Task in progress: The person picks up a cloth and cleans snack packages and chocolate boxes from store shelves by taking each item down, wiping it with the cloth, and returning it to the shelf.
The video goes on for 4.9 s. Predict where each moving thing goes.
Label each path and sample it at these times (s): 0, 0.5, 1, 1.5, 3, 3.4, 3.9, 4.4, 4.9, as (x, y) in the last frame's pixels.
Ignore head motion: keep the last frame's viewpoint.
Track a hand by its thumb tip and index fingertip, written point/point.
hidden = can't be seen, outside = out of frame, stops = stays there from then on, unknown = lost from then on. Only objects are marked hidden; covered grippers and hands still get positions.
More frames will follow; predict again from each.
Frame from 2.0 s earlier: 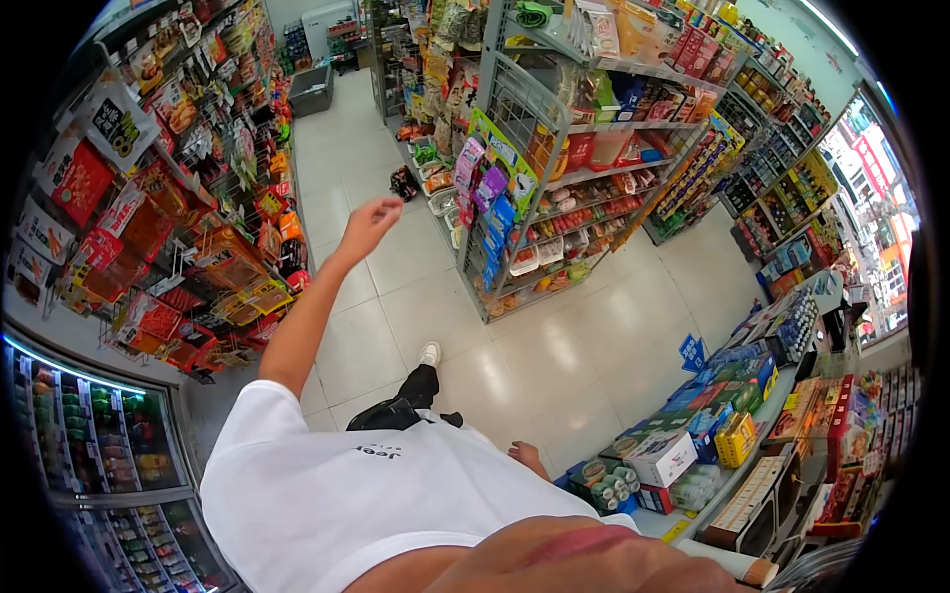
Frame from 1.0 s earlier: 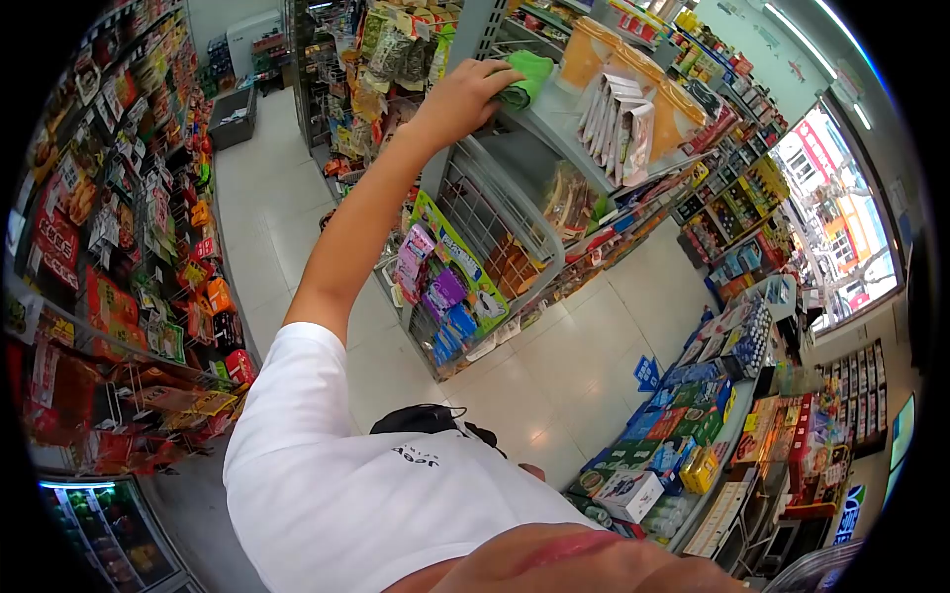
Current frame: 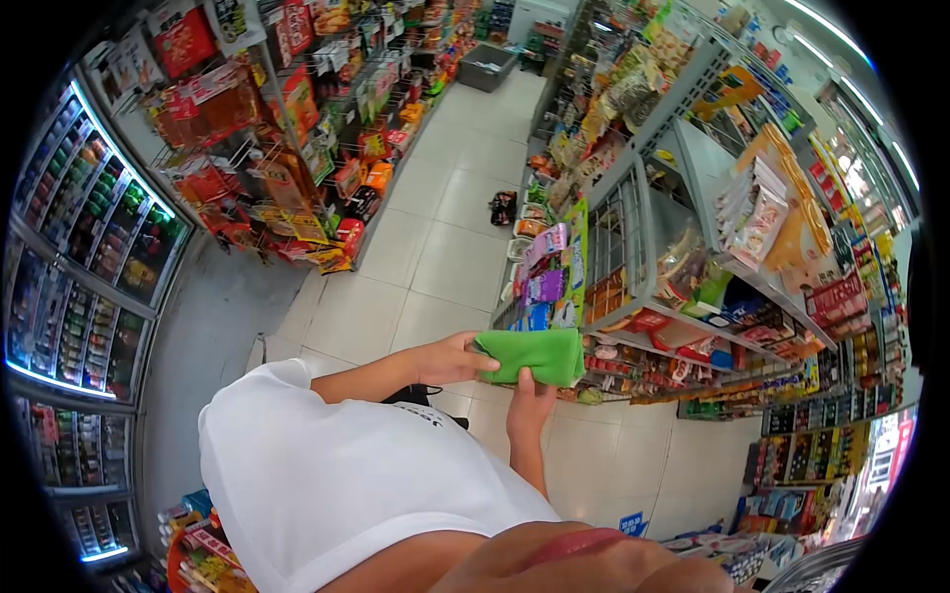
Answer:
green cleaning cloth: (531, 356) (449, 263) (381, 151) (415, 93) (415, 42) (412, 48) (397, 27) (365, 35) (354, 22)
red chicken feet snack pouch: hidden (288, 31) (288, 31) (288, 31) (296, 36) (338, 17) (366, 46) stops
left hand: (496, 365)/(516, 345) (420, 300)/(434, 278) (371, 181)/(374, 177) (407, 114)/(406, 115) (291, 41)/(280, 48) (329, 25)/(325, 29) (358, 61)/(359, 58) (376, 57)/(360, 57) (382, 59)/(366, 58)
right hand: (521, 370)/(533, 354) (460, 272)/(462, 265) (386, 153)/(389, 151) (425, 91)/(417, 96) (415, 40)/(410, 46) (410, 46)/(403, 54) (397, 31)/(394, 30) (374, 45)/(360, 36) (361, 34)/(348, 25)

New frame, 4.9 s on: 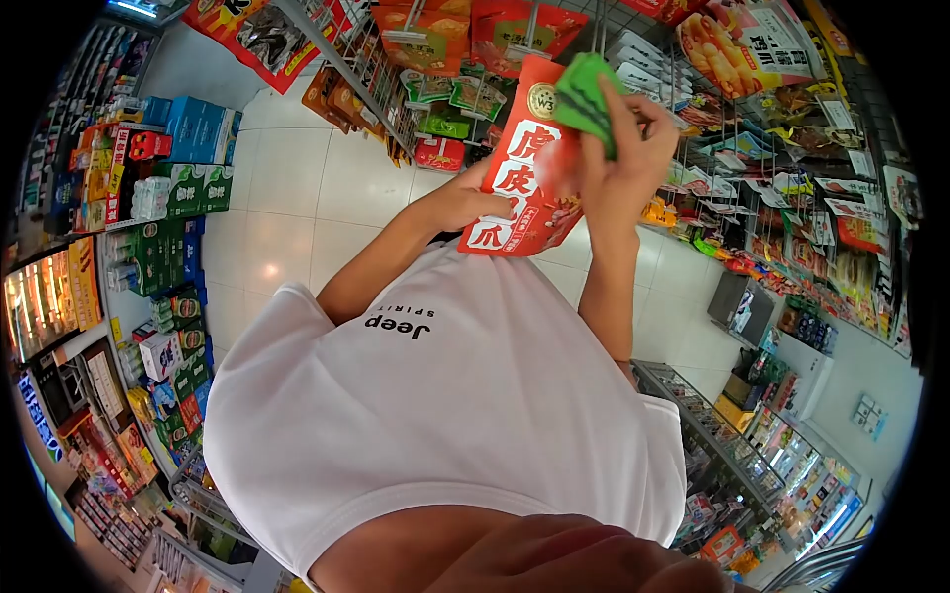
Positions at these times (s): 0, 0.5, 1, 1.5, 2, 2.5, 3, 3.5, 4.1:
green cleaning cloth: (588, 101) (540, 141) (511, 114) (456, 192) (541, 111) (506, 127) (525, 162) (579, 175) (598, 168)
red chicken feet snack pouch: (537, 160) (539, 153) (523, 154) (493, 104) (498, 127) (496, 128) (484, 114) (547, 133) (521, 139)
left hand: (508, 213)/(533, 163) (487, 201)/(514, 151) (467, 108)/(528, 129) (428, 76)/(485, 79) (416, 95)/(477, 87) (431, 102)/(475, 96) (437, 100)/(471, 90) (518, 163)/(503, 90) (466, 131)/(456, 92)
right hand: (589, 133)/(594, 82) (559, 176)/(545, 129) (535, 147)/(518, 103) (487, 208)/(452, 176) (545, 134)/(547, 87) (522, 152)/(518, 103) (528, 183)/(532, 139) (575, 174)/(571, 136) (567, 173)/(570, 155)

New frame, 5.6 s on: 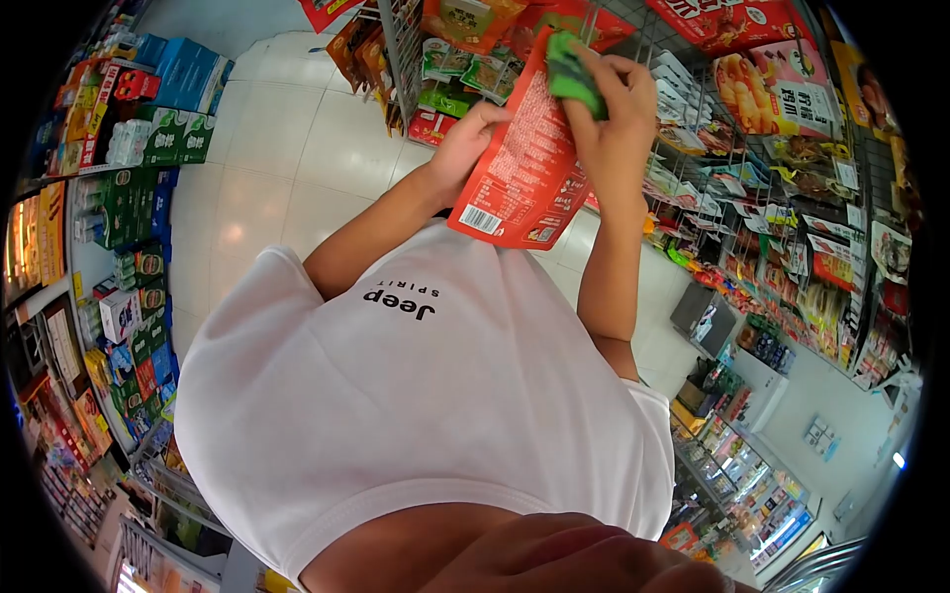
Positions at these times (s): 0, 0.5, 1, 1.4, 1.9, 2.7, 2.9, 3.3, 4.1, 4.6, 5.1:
green cleaning cloth: (573, 74) (490, 159) (586, 115) (570, 125) (635, 151) (696, 163) (693, 166) (671, 200) (673, 223) (651, 227) (615, 207)
red chicken feet snack pouch: (534, 148) (530, 95) (552, 117) (543, 104) (603, 120) (645, 119) (649, 102) (649, 20) outside outside outside
left hand: (499, 113)/(542, 118) (465, 56)/(523, 72) (490, 76)/(554, 88) (522, 100)/(556, 85) (615, 134)/(611, 73) (675, 128)/(661, 52) (682, 117)/(668, 38) (686, 45)/outside outside outside outside
right hand: (570, 95)/(577, 51) (504, 188)/(489, 137) (571, 133)/(599, 94) (542, 146)/(596, 103) (587, 155)/(653, 133) (679, 159)/(687, 128) (683, 156)/(685, 137) (687, 186)/(685, 174) (693, 209)/(691, 198) (670, 210)/(670, 198) (636, 186)/(637, 174)

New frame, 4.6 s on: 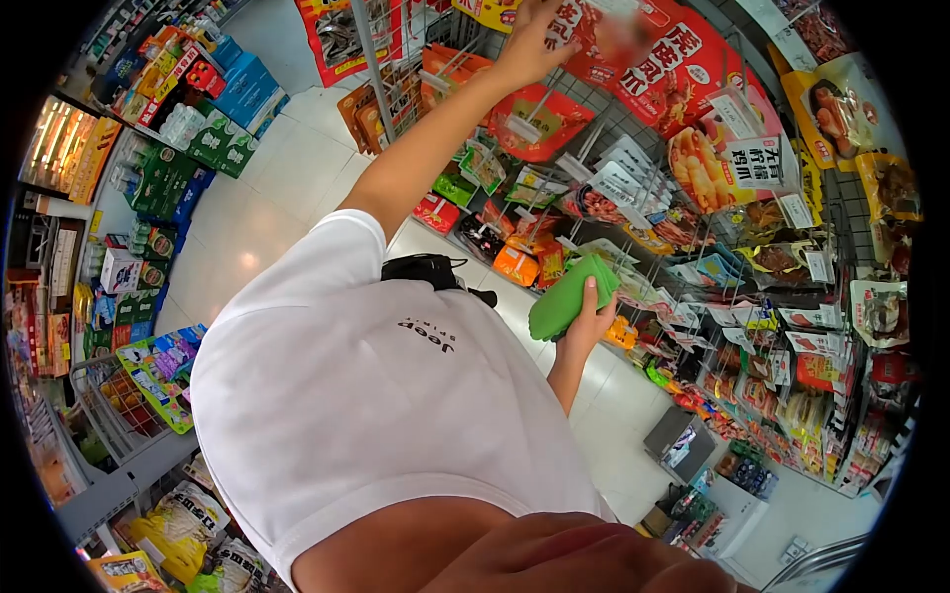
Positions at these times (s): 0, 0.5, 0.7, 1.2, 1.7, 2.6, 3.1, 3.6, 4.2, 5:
green cleaning cloth: (572, 298) (529, 270) (512, 263) (486, 239) (515, 326) (538, 415) (571, 423) (505, 409) (434, 421) (472, 468)
left hand: (574, 43)/outside (444, 56)/(460, 47) (395, 55)/(435, 55) (354, 94)/(398, 95) (437, 108)/(477, 127) (537, 194)/(561, 221) (548, 256)/(568, 268) (424, 295)/(423, 292) (384, 191)/(388, 176) (444, 250)/(443, 229)
right hand: (591, 279)/(598, 270) (549, 248)/(558, 241) (534, 240)/(541, 234) (528, 236)/(520, 225) (565, 330)/(537, 321) (577, 431)/(562, 412) (610, 425)/(596, 403) (507, 394)/(511, 385) (439, 407)/(445, 419) (487, 459)/(486, 464)

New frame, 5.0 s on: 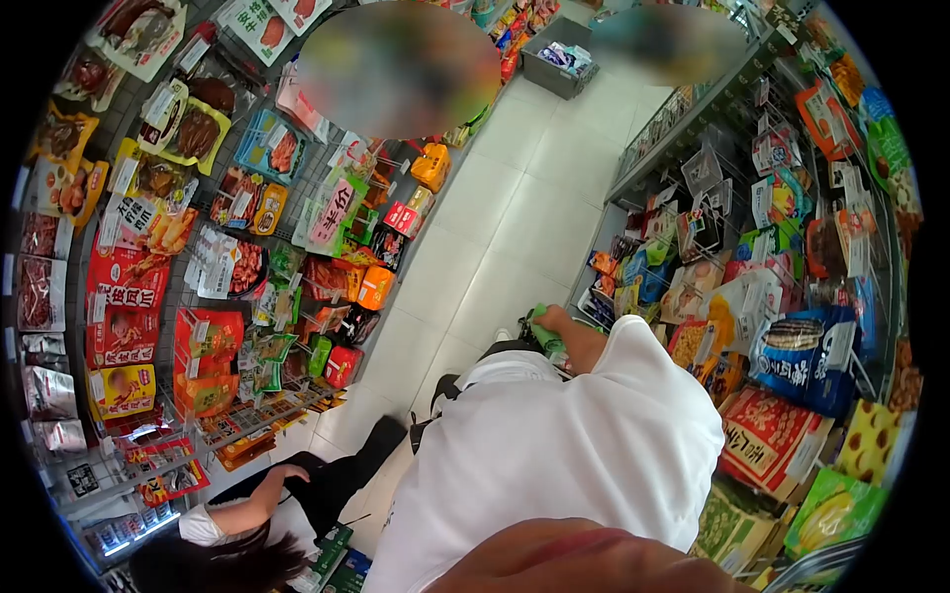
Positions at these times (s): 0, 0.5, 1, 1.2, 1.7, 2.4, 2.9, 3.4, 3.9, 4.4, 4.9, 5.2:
green cleaning cloth: (546, 335) (560, 291) (590, 179) (611, 168) (626, 93) (628, 45) (641, 32) (663, 50) (646, 37) outside outside outside
left hand: (282, 410)/(272, 409) (409, 335)/(407, 336) (450, 148)/(452, 156) (465, 153)/(467, 160) (513, 84)/(509, 93) (526, 7)/(526, 14) (552, 33)/(551, 41) (581, 35)/(579, 43) (595, 32)/(592, 43) outside outside outside
right hand: (530, 321)/(545, 317) (545, 285)/(558, 285) (580, 176)/(592, 182) (605, 155)/(611, 172) (618, 86)/(626, 95) (622, 39)/(628, 48) (634, 26)/(639, 36) (656, 45)/(660, 52) (640, 32)/(642, 36) outside outside outside

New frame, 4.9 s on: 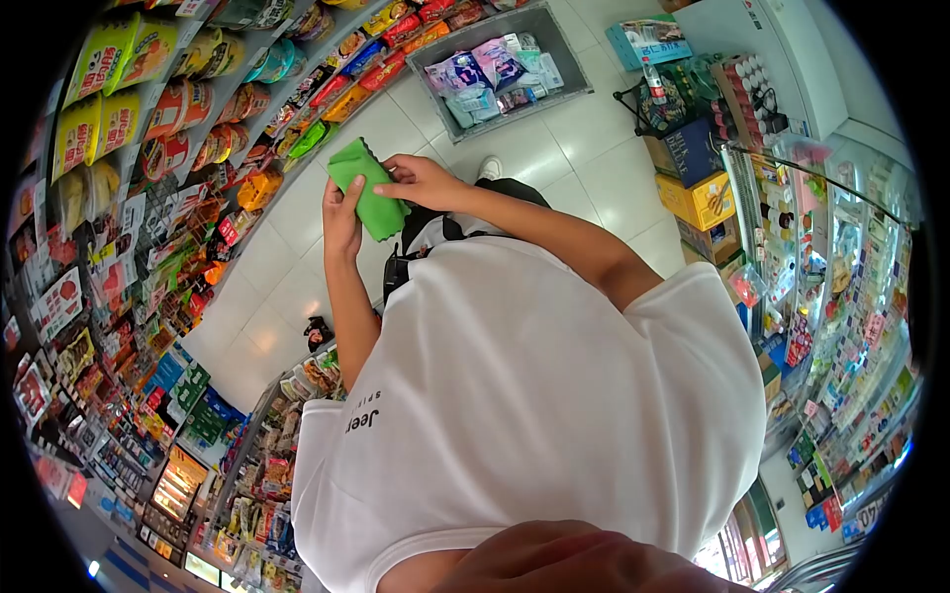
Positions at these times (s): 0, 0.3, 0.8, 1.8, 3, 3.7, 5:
green cleaning cloth: (367, 190) (382, 190) (351, 224) (208, 371) (170, 433) (171, 444) (138, 424)
left hand: (359, 177)/(357, 163) (366, 186)/(363, 174) (343, 236)/(335, 228) (209, 384)/(210, 379) (171, 436)/(171, 432) (171, 450)/(172, 448) (137, 423)/(135, 419)
right hand: (380, 196)/(377, 175) (399, 196)/(392, 173) (369, 214)/(352, 198) (205, 363)/(201, 360) (166, 429)/(163, 431) (170, 444)/(170, 444) (138, 427)/(135, 423)

